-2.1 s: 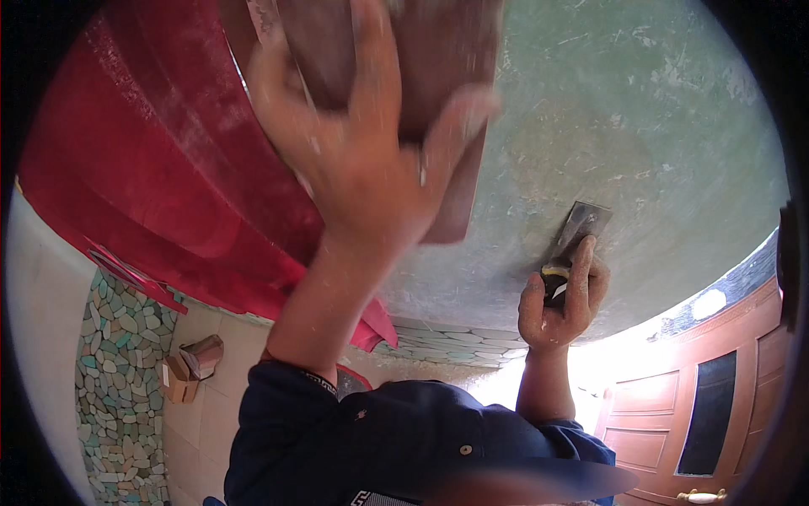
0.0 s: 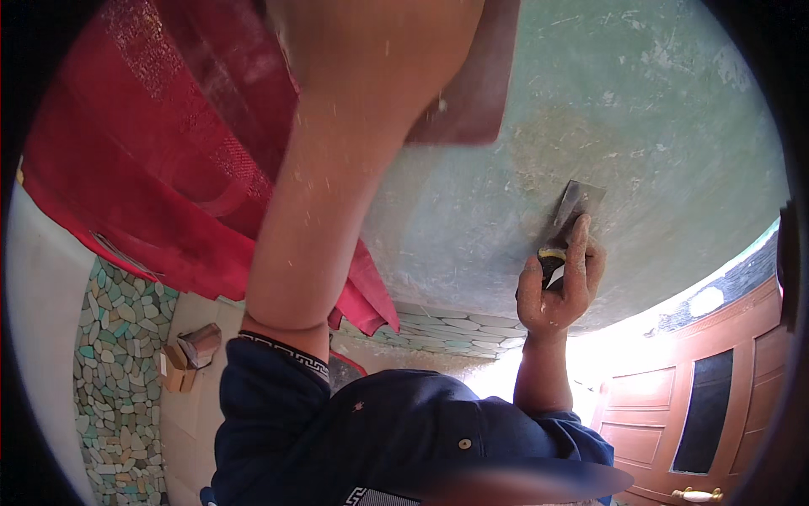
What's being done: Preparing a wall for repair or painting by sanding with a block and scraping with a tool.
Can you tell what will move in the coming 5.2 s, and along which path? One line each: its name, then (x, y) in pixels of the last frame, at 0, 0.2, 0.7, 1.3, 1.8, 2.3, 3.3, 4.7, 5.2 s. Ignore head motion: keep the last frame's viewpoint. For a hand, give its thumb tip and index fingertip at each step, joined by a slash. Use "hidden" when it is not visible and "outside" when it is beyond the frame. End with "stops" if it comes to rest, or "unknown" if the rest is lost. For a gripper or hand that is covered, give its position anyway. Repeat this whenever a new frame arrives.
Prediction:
reddish-brown sandpaper sheet: (468, 63) (411, 122) (414, 118) (459, 63) (432, 179) (476, 65) (492, 71) (435, 72) (411, 187)

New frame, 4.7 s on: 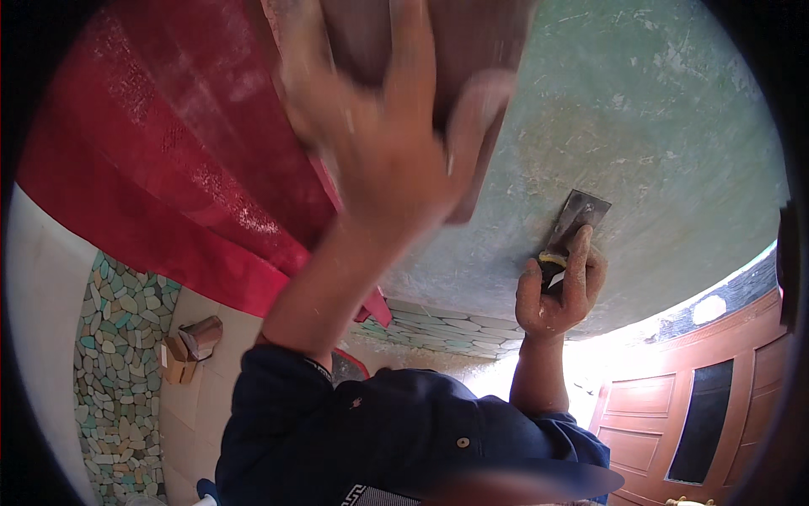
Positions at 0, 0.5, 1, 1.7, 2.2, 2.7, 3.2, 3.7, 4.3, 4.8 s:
reddish-brown sandpaper sheet: (423, 70) (403, 188) (404, 87) (369, 219) (361, 196) (364, 217) (362, 94) (360, 218) (353, 122) (367, 224)
left hand: (486, 96)/(424, 2) (440, 213)/(390, 162) unknown

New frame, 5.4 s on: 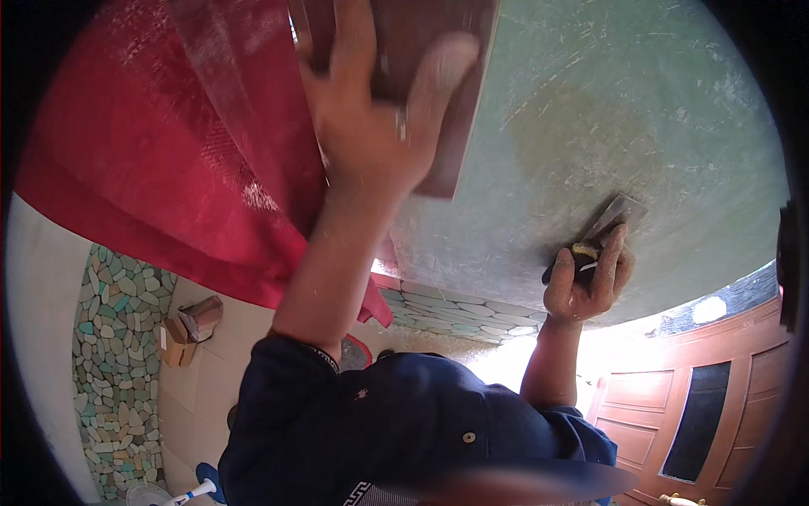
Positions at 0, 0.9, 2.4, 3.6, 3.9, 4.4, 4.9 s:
reddish-brown sandpaper sheet: (398, 63) (406, 188) (480, 56) (479, 52) (423, 15) (416, 195) (436, 11)
metal scraper with black-yellow handle: (598, 242) (598, 243) (587, 249) (583, 252) (580, 253) stops
left hand: (461, 67)/outside (437, 214)/(387, 168) outside unknown

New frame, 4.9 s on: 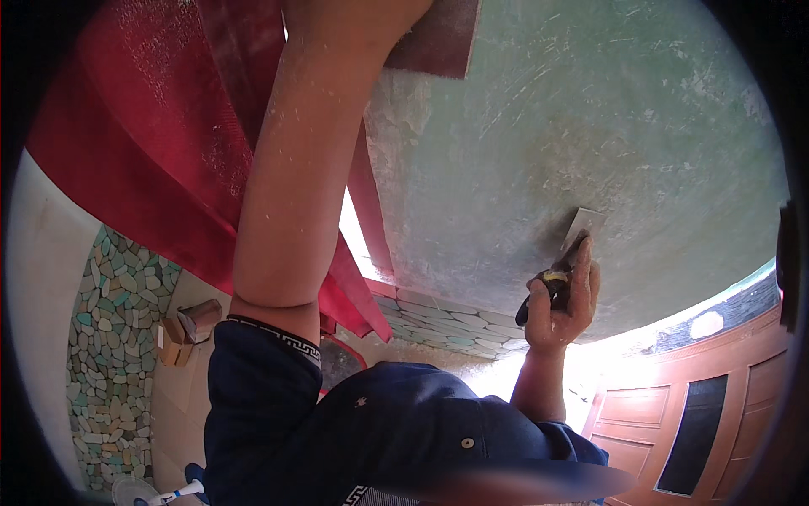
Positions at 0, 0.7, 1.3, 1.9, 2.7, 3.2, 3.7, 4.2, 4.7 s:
reddish-brown sandpaper sheet: (436, 38) (414, 232) (460, 68) (406, 220) (409, 57) (410, 204) (420, 190) (432, 171) (456, 156)

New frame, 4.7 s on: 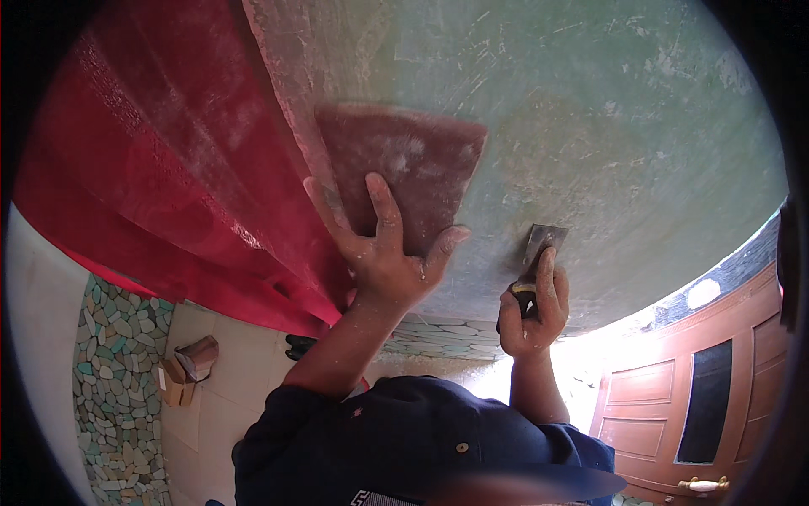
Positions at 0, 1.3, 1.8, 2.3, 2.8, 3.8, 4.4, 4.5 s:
reddish-brown sandpaper sheet: (402, 180) (506, 68) (435, 212) (464, 127) (410, 170) (410, 214) (498, 123) (487, 116)
metal scraper with black-yellow handle: (532, 271) (520, 278) (520, 284) (512, 289) (559, 268) stops
left hand: (464, 236)/(371, 173) outside (453, 239)/(423, 207) (467, 44)/outside (445, 212)/(405, 169) (436, 240)/(395, 208) (459, 113)/(390, 33) (454, 90)/(384, 5)
right hand: (513, 299)/(544, 247) (506, 301)/(529, 255) (507, 302)/(530, 259) (500, 310)/(520, 266) (541, 281)/(581, 239) (535, 277)/(580, 238) stops

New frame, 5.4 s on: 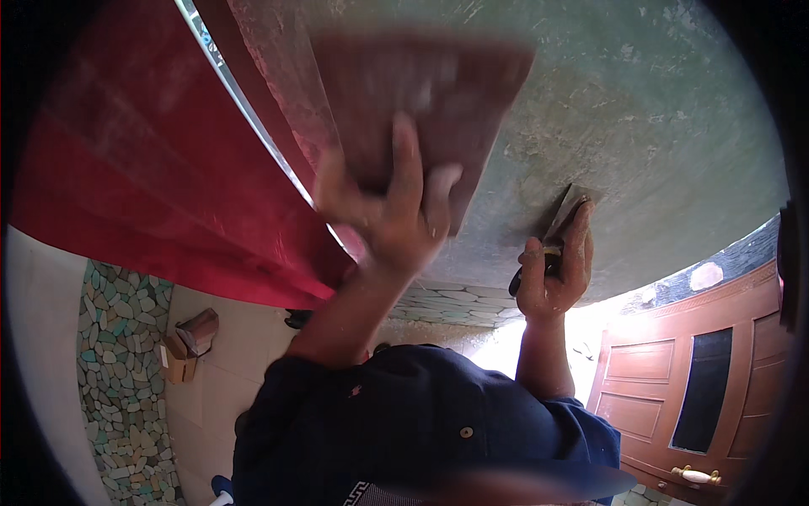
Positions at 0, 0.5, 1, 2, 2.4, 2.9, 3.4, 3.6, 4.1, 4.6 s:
reddish-brown sandpaper sheet: (417, 126) (490, 60) (429, 222) (405, 146) (416, 193) (493, 50) (420, 141) (418, 138) (444, 131) (468, 141)
metal scraper with black-yellow handle: (556, 234) (558, 232) (558, 235) (555, 236) (556, 234) (553, 233) (547, 233) (532, 233) (454, 216) (430, 211)
left hand: (450, 166)/(402, 122) (426, 12)/outside (438, 240)/(418, 221) (433, 180)/(377, 142) (427, 216)/(399, 187) unknown
right hand: (537, 241)/(585, 204) (538, 241)/(585, 204) (535, 245)/(580, 208) (535, 245)/(581, 209) (535, 244)/(583, 207) (535, 241)/(582, 203) (533, 243)/(571, 203) (523, 247)/(543, 206) (456, 233)/(485, 202) (469, 229)/(490, 195)

